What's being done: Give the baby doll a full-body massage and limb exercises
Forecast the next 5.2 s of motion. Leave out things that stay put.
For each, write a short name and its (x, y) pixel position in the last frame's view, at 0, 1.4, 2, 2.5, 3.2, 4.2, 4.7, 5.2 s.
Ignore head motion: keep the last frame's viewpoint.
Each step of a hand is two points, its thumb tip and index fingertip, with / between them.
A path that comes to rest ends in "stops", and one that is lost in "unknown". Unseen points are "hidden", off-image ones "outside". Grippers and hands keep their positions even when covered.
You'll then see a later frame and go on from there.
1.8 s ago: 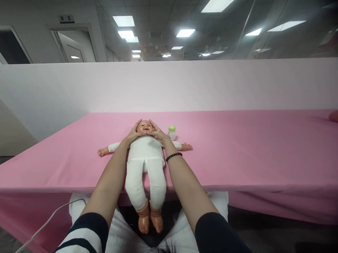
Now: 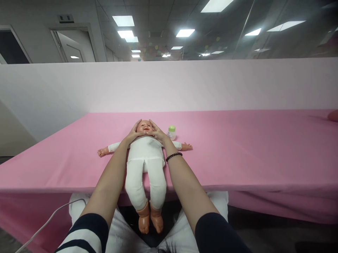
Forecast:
small bottle with green cap: (172, 132) (172, 132) (172, 132) (172, 132) (172, 132) (170, 130) (167, 131) (164, 131)
left hand: (146, 133)/(142, 120) (147, 133)/(142, 120) (143, 132)/(142, 120) (143, 130)/(139, 121) (131, 143)/(130, 142) (157, 119)/(159, 120) (155, 120)/(161, 123) (154, 122)/(162, 124)
right hand: (146, 133)/(149, 120) (147, 134)/(149, 120) (148, 132)/(149, 120) (148, 130)/(154, 121) (161, 141)/(163, 145) (167, 131)/(167, 126) (165, 126)/(166, 123) (165, 127)/(163, 122)

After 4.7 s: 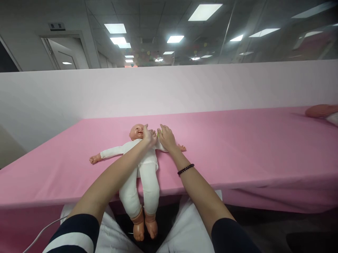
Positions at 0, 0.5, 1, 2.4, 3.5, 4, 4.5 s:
small bottle with green cap: (160, 134) (158, 135) hidden (167, 137) stops
left hand: (148, 124)/(154, 126) (147, 126)/(155, 127) (148, 126)/(157, 127) (141, 169)/(147, 134) unknown

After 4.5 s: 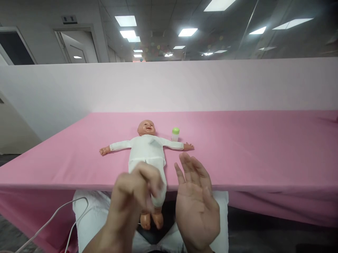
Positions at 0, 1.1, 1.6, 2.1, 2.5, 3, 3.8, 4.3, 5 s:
left hand: (144, 205)/(150, 181) (146, 145)/(145, 138) (139, 144)/(137, 141) (148, 147)/(150, 138) (146, 146)/(141, 139) (149, 150)/(149, 139) (142, 145)/(142, 141) (148, 148)/(150, 140) (144, 146)/(147, 142)
right hand: (204, 180)/(194, 159) (146, 147)/(142, 139) (151, 143)/(152, 139) (148, 147)/(142, 141) (148, 146)/(153, 137) (150, 148)/(145, 146) (153, 143)/(152, 142) (148, 148)/(144, 140) (153, 142)/(150, 145)

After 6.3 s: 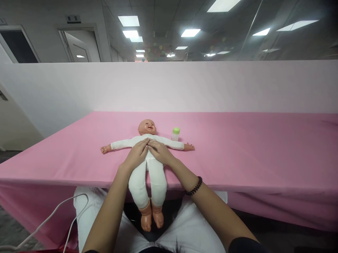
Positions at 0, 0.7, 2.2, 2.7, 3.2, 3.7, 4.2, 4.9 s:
left hand: (147, 146)/(151, 139) (141, 144)/(137, 140) (138, 144)/(133, 137) (144, 143)/(147, 141) (150, 147)/(152, 138) stops
right hand: (149, 147)/(143, 143) (157, 143)/(155, 140) (156, 142)/(157, 140) (152, 143)/(149, 143) (149, 148)/(145, 137) stops

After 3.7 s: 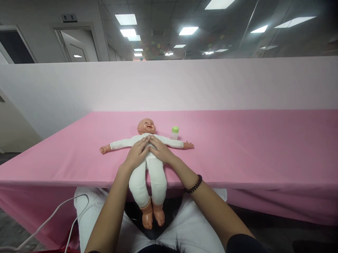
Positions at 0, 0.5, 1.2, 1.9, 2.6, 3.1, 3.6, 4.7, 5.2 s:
left hand: (149, 146)/(151, 138) (149, 146)/(151, 138) (149, 145)/(150, 137) (119, 149)/(120, 140) (113, 147)/(109, 144) (114, 141)/(114, 140) (120, 134)/(117, 133) (135, 137)/(134, 129) (122, 136)/(124, 134)
right hand: (148, 147)/(144, 137) (147, 147)/(145, 137) (147, 146)/(146, 137) (173, 146)/(172, 140) (182, 145)/(186, 140) (183, 137)/(182, 136) (182, 134)/(186, 131) (160, 137)/(157, 127) (186, 134)/(187, 131)

